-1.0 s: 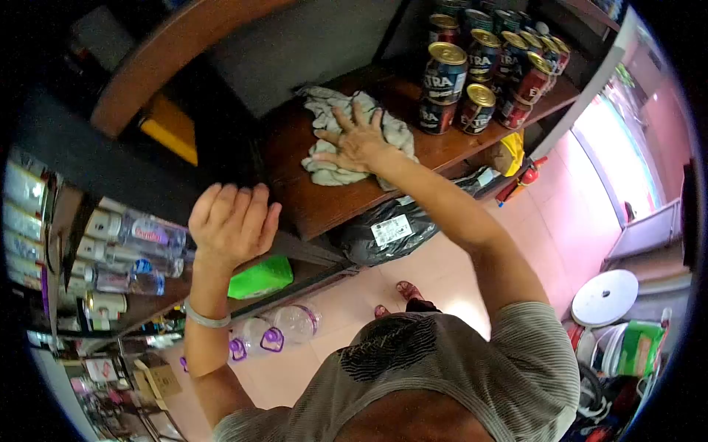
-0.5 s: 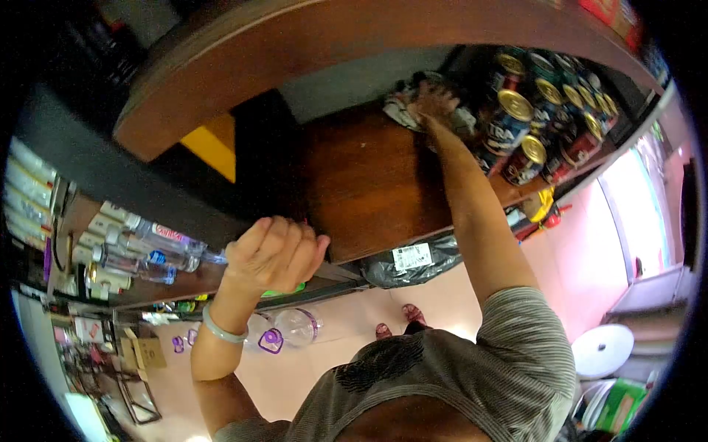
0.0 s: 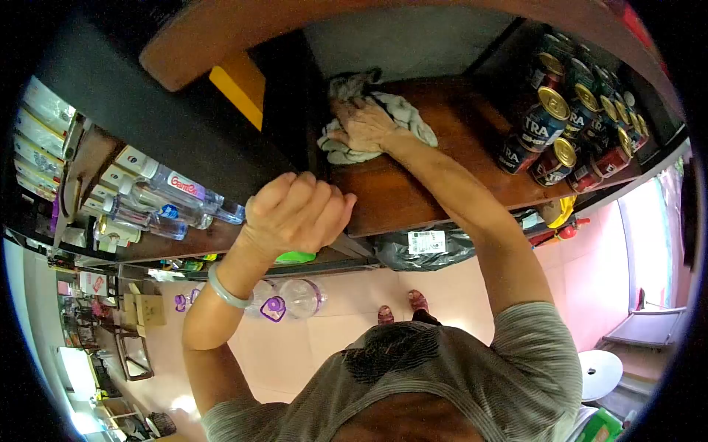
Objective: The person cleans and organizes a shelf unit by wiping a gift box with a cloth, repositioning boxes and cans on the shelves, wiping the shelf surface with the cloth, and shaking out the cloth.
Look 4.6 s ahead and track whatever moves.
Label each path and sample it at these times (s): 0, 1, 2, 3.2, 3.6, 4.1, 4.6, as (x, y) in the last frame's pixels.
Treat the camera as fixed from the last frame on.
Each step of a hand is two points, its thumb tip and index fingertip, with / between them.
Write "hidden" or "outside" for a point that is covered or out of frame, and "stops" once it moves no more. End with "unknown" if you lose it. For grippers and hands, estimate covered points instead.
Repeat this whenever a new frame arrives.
pale green striped cloth: (371, 119) (410, 201) (475, 108) (401, 154) (466, 216) (560, 278) (576, 272)
left hand: (341, 193)/(330, 197) (344, 195)/(327, 205) (342, 193)/(324, 204) (348, 200)/(326, 212) (353, 203)/(333, 215) (527, 153)/(489, 102) (551, 149)/(531, 106)
right hand: (334, 131)/(344, 100) (369, 208)/(375, 185) (464, 80)/(485, 84) (364, 174)/(368, 143) (441, 216)/(455, 198) (588, 247)/(571, 230) (592, 259)/(581, 240)

